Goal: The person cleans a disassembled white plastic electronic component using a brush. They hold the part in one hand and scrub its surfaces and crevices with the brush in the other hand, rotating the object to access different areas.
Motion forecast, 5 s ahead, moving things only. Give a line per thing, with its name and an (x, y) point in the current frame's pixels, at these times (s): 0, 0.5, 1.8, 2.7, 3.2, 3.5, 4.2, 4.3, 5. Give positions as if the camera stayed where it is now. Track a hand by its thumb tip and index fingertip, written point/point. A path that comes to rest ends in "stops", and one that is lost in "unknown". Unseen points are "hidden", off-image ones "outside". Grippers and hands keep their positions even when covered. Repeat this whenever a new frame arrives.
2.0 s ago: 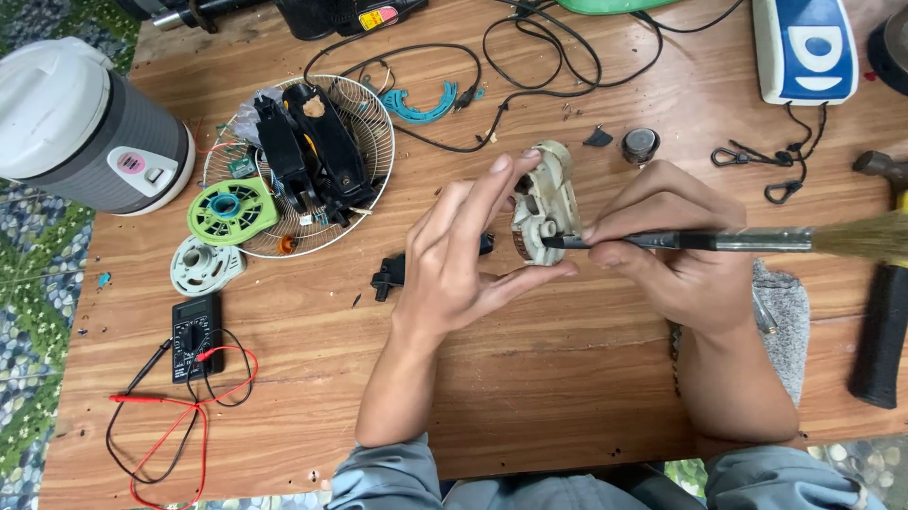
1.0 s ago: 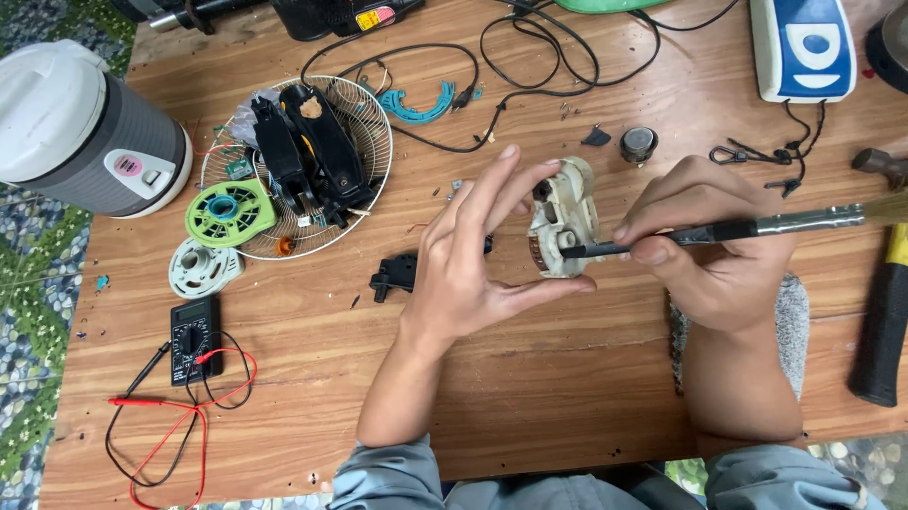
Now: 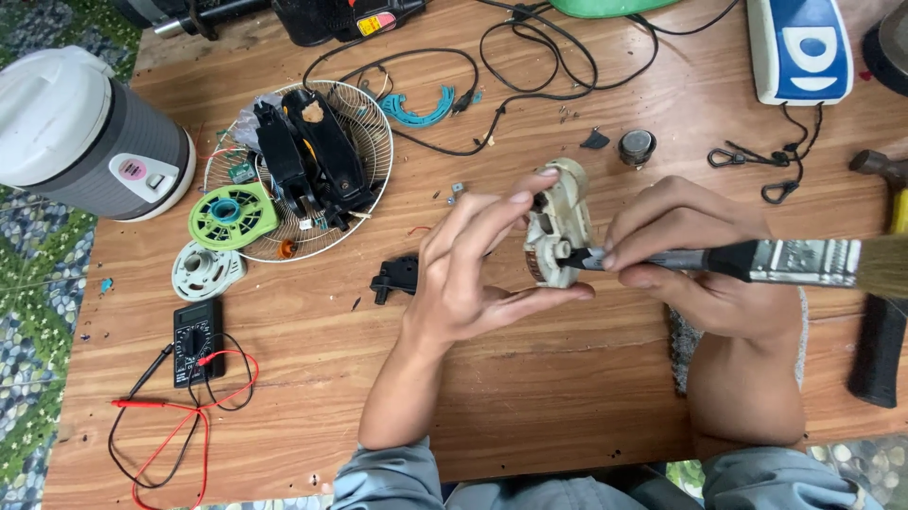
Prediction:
white plastic motor component: (559, 222) (554, 218) (530, 211) (539, 196) (538, 199) (536, 201) (546, 203) (550, 210) (555, 210)
black-handled paintbrush: (717, 259) (696, 239) (685, 209) (706, 173) (733, 197) (721, 214) (758, 222) (754, 224) (743, 241)
left hand: (593, 290)/(522, 194) (585, 286)/(514, 193) (573, 278)/(492, 217) (589, 265)/(495, 195) (588, 262)/(499, 186) (588, 275)/(508, 189) (582, 288)/(491, 178) (582, 292)/(495, 182) (584, 298)/(511, 182)
right hand: (622, 276)/(607, 265) (603, 255)/(601, 234) (597, 229)/(608, 218) (675, 181)/(648, 183) (656, 201)/(653, 181) (635, 219)/(633, 205) (684, 222)/(715, 205) (669, 224)/(696, 208) (681, 239)/(690, 225)

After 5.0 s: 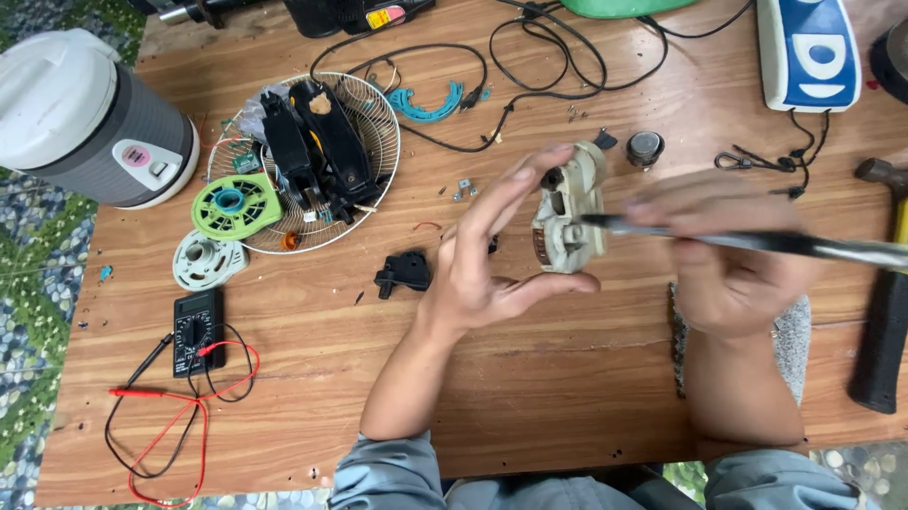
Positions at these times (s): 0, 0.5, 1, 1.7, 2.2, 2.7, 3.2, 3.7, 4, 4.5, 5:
white plastic motor component: (570, 207) (568, 217) (581, 227) (575, 224) (574, 216) (582, 219) (598, 227) (581, 219) (568, 214) (576, 215) (578, 218)
black-handled paintbrush: (759, 241) (809, 260) (809, 262) (770, 216) (745, 215) (764, 201) (766, 237) (759, 228) (739, 237) stops
left hand: (595, 296)/(529, 177) (594, 304)/(524, 191) (605, 317)/(538, 194) (597, 308)/(535, 184) (606, 299)/(545, 181) (611, 303)/(552, 181) (626, 308)/(573, 188) (619, 295)/(560, 183) (607, 295)/(540, 183) (613, 297)/(547, 192) (612, 298)/(553, 193)
right hand: (696, 238)/(705, 224) (792, 269)/(784, 247) (768, 271)/(754, 247) (688, 227)/(694, 212) (660, 222)/(659, 229) (670, 214)/(678, 212) (657, 228)/(665, 222) (655, 232)/(676, 219) (649, 261)/(652, 230) (667, 250)/(667, 245) (669, 228)/(703, 212)

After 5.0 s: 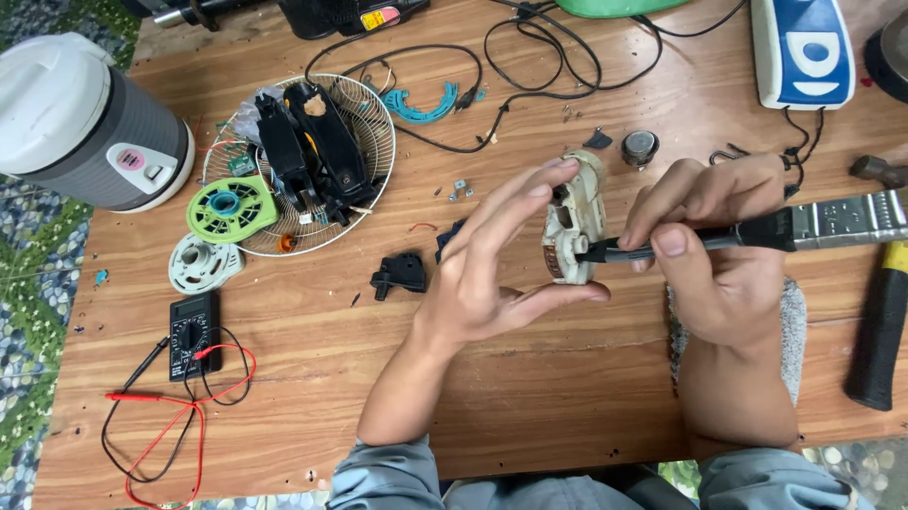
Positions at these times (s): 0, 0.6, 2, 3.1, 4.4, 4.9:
black-handled paintbrush: (741, 234) (836, 227) (745, 226) (755, 255) (772, 251) (758, 255)
left hand: (608, 298)/(547, 192) (588, 307)/(535, 185) (605, 302)/(557, 190) (605, 281)/(555, 224) (620, 300)/(582, 222) (604, 305)/(557, 218)
right hand: (666, 227)/(700, 211) (749, 218)/(793, 203) (667, 249)/(681, 228) (639, 269)/(659, 235) (666, 253)/(712, 227) (649, 283)/(657, 247)

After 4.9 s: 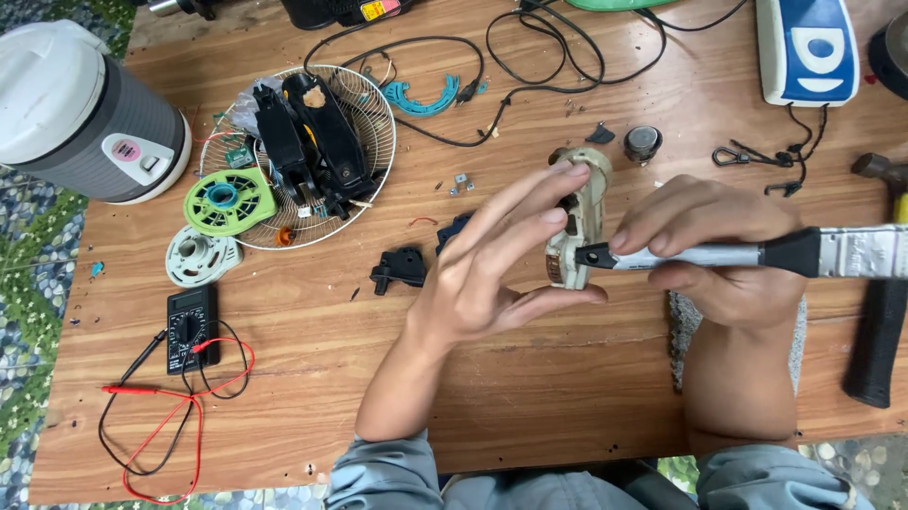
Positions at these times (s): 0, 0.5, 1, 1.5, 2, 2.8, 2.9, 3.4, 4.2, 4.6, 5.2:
white plastic motor component: (579, 217) (565, 204) (580, 203) (561, 203) (555, 205) (557, 207) (558, 207) (559, 200) (546, 200) (544, 198) (515, 185)
black-handled paintbrush: (763, 254) (761, 228) (747, 234) (747, 232) (743, 246) (735, 243) (738, 247) (731, 230) (732, 222) (700, 162) (779, 107)
left hand: (607, 303)/(562, 215) (608, 280)/(549, 219) (617, 272)/(571, 224) (605, 274)/(549, 205) (603, 279)/(543, 190) (601, 283)/(541, 191) (603, 286)/(541, 191) (598, 272)/(541, 185) (589, 272)/(518, 158) (587, 266)/(504, 143) (564, 250)/(445, 118)
right hand: (653, 281)/(661, 245) (652, 222)/(656, 207) (640, 231)/(681, 221) (623, 233)/(637, 210) (614, 247)/(655, 212) (649, 246)/(662, 204) (657, 235)/(660, 200) (635, 236)/(653, 213) (653, 216)/(660, 204) (644, 158)/(649, 203) (776, 128)/(764, 122)

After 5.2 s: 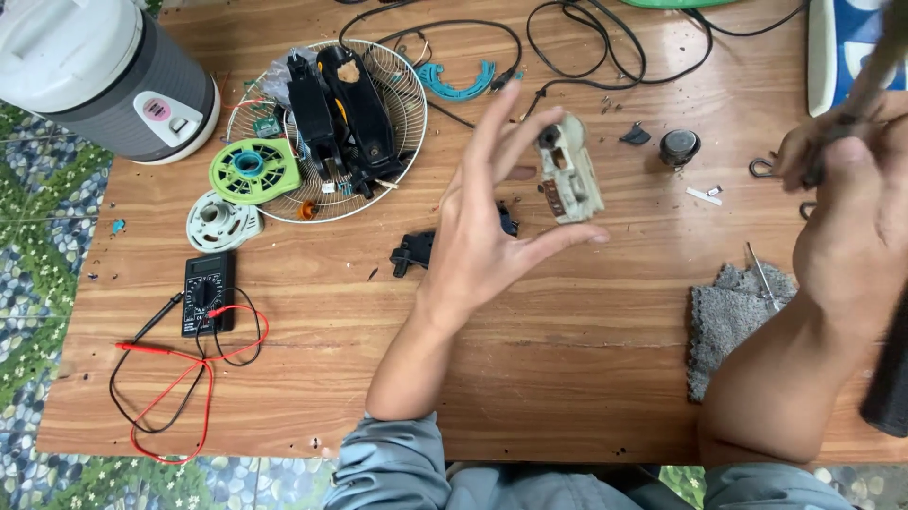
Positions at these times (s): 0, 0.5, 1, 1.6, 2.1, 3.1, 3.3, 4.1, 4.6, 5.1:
white plastic motor component: (569, 170) (546, 145) (567, 159) (584, 171) (584, 165) (587, 170) (588, 170) (594, 175) (609, 187) (599, 186)
black-handled paintbrush: (851, 113) (825, 94) (754, 153) (763, 197) (778, 158) (825, 160) (813, 167) (842, 168) (824, 179) (788, 197)
left hand: (609, 242)/(507, 92) (586, 209)/(474, 77) (606, 236)/(516, 98) (618, 241)/(548, 113) (617, 237)/(552, 114) (618, 244)/(543, 120) (618, 247)/(544, 122) (617, 255)/(553, 123) (635, 264)/(585, 138) (627, 263)/(577, 137)
right hand: (846, 135)/(830, 128) (845, 117)/(850, 86) (839, 144)/(785, 180) (851, 160)/(831, 167) (880, 144)/(840, 156) (892, 157)/(855, 146) (892, 159)/(846, 153) outside/(887, 167) outside/(858, 182) (881, 161)/(826, 186)

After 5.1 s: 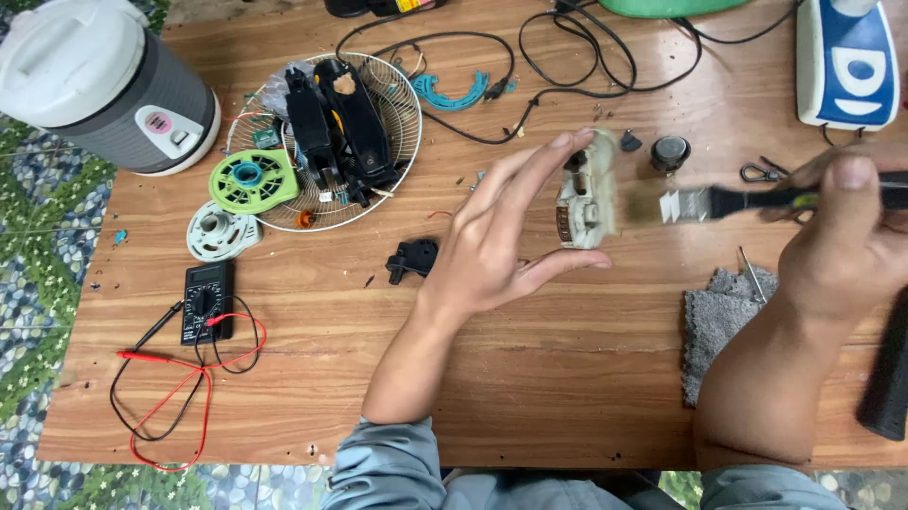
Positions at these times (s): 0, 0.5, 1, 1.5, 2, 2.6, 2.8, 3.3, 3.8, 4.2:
white plastic motor component: (586, 190) (566, 238) (508, 345) (533, 343) stops
black-handled paintbrush: (773, 198) (724, 232) (607, 363) (628, 388) (628, 401) (633, 404) stops
left hand: (614, 265)/(558, 143) (594, 287)/(550, 152) (513, 394)/(474, 296) outside (477, 466)/(442, 437) (479, 447)/(444, 436) (481, 449)/(444, 437) (483, 454)/(454, 425) (472, 447)/(433, 467) (472, 446)/(436, 466)
right hand: (861, 162)/(810, 187) (796, 201)/(783, 212) (636, 354)/(622, 358) (649, 384)/(634, 393) (659, 406)/(649, 397) (667, 401)/(655, 399) (669, 401)/(656, 400) (680, 406)/(663, 404) stops

